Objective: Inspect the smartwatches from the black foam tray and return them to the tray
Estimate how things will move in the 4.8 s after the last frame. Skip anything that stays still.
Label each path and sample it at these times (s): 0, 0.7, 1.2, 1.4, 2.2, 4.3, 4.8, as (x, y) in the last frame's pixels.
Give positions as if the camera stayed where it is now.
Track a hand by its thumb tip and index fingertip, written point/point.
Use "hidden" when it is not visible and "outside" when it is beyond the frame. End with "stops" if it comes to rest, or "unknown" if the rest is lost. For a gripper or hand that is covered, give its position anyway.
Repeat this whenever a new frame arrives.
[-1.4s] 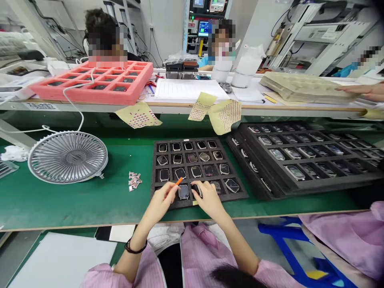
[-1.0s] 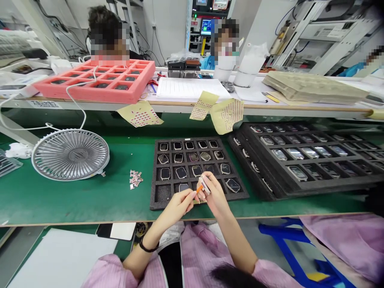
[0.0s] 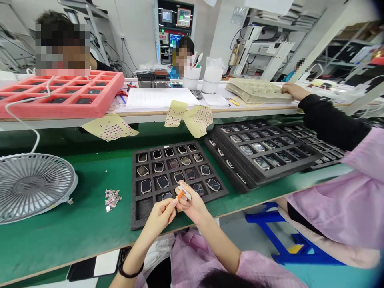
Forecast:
orange stick tool: (179, 197) (116, 196) (118, 199) (129, 202) (173, 202) (119, 207) (70, 221)
silver smartwatch with dark screen: (167, 197) (167, 197) (163, 206) (164, 205) (173, 198) hidden (157, 214)
left hand: (179, 200)/(180, 212) (124, 197)/(122, 205) (125, 199)/(122, 200) (135, 200)/(134, 202) (171, 204)/(174, 217) (126, 206)/(126, 216) (81, 210)/(83, 208)
right hand: (180, 183)/(183, 189) (180, 190)/(178, 193) (163, 202)/(160, 198) (164, 206)/(161, 201) (172, 185)/(175, 188) unknown

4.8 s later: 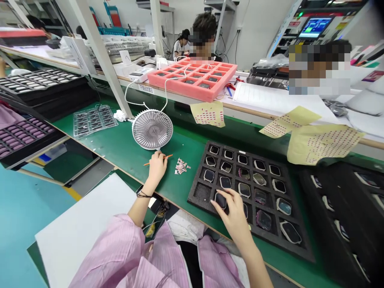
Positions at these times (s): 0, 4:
orange stick tool: (158, 160) (164, 171)
left hand: (165, 158)/(166, 157) (210, 193)/(218, 186)

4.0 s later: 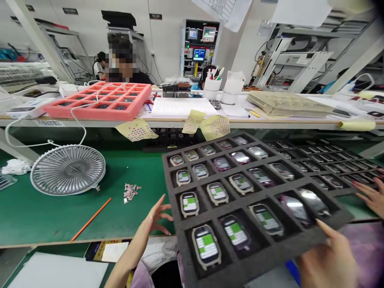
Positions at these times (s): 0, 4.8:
left hand: (153, 211)/(165, 198) (130, 215)/(136, 213)

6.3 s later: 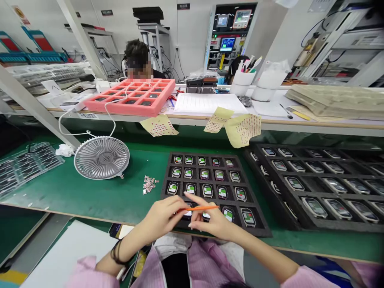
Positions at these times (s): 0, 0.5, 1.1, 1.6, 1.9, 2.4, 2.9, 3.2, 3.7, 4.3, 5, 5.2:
orange stick tool: (199, 208) (200, 159) (207, 155) (214, 152) (219, 150) (233, 145) (232, 146) (232, 146) (235, 146) (230, 147) stops
smartwatch with green test screen: (178, 159) (178, 159) (178, 158) (180, 155) (197, 152) (206, 149) stops
smartwatch with green test screen: (189, 160) (189, 160) (187, 158) (197, 154) (211, 151) (219, 148) (221, 151) stops
left hand: (185, 211)/(190, 211) (183, 159)/(179, 157) (183, 161)/(181, 156) (182, 161)/(183, 151) (200, 155)/(199, 146) (208, 146)/(209, 144) (211, 147)/(210, 146) (212, 148)/(211, 146) (208, 146)/(210, 144) (209, 151)/(207, 141) (207, 144)/(208, 142) (207, 143)/(208, 146)
right hand: (190, 223)/(183, 193) (192, 157)/(191, 158) (182, 157)/(184, 154) (198, 149)/(194, 149) (210, 152)/(208, 146) (221, 149)/(216, 143) (222, 149)/(216, 144) (222, 149)/(217, 145) (225, 147)/(218, 143) (220, 155)/(216, 143) (220, 150)/(216, 144) (222, 147)/(216, 145)

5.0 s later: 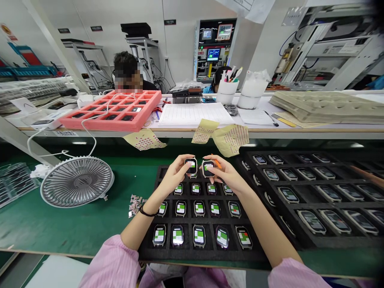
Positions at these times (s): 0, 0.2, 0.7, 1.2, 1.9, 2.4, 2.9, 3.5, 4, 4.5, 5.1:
smartwatch with green test screen: (191, 166) (190, 169) (192, 165) (190, 170) (190, 167) (191, 170) (190, 168) (189, 170) (200, 176) stops
smartwatch with green test screen: (208, 169) (209, 169) (208, 166) (209, 169) (207, 167) (213, 169) (209, 169) (214, 170) (211, 177) (206, 175) (206, 175)
left hand: (193, 162)/(194, 158) (192, 161)/(195, 162) (197, 170)/(195, 155) (195, 164)/(194, 164) (198, 172)/(194, 160) (197, 167)/(196, 164) (195, 164)/(195, 161) (194, 163)/(194, 165) (203, 183)/(205, 170) unknown
right hand: (207, 167)/(203, 159) (209, 163)/(203, 160) (208, 172)/(204, 156) (208, 167)/(204, 159) (207, 173)/(202, 158) (210, 162)/(205, 161) (207, 175)/(202, 161) (209, 161)/(206, 164) (203, 166)/(198, 165) (208, 179)/(195, 167) (208, 187)/(198, 169)

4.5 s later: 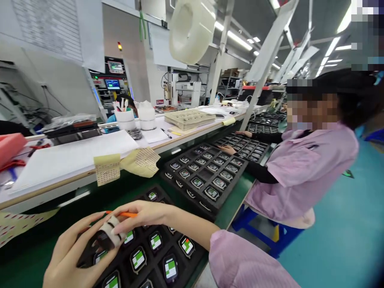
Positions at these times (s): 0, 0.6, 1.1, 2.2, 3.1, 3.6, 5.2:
orange stick tool: (123, 214) (125, 215) (128, 208) (151, 207) (142, 205) (131, 214) (117, 210)
smartwatch with green test screen: (113, 234) (106, 238) (109, 242) (105, 241) (106, 237) (97, 245) (73, 256)
smartwatch with green test screen: (115, 230) (116, 230) (120, 232) (116, 231) (116, 228) (113, 230) (101, 237)
right hand: (113, 238)/(101, 227) (117, 247)/(105, 228) (119, 222)/(111, 214) (143, 203)/(130, 225) (127, 207)/(132, 213) (110, 237)/(134, 217) (107, 222)/(110, 220)

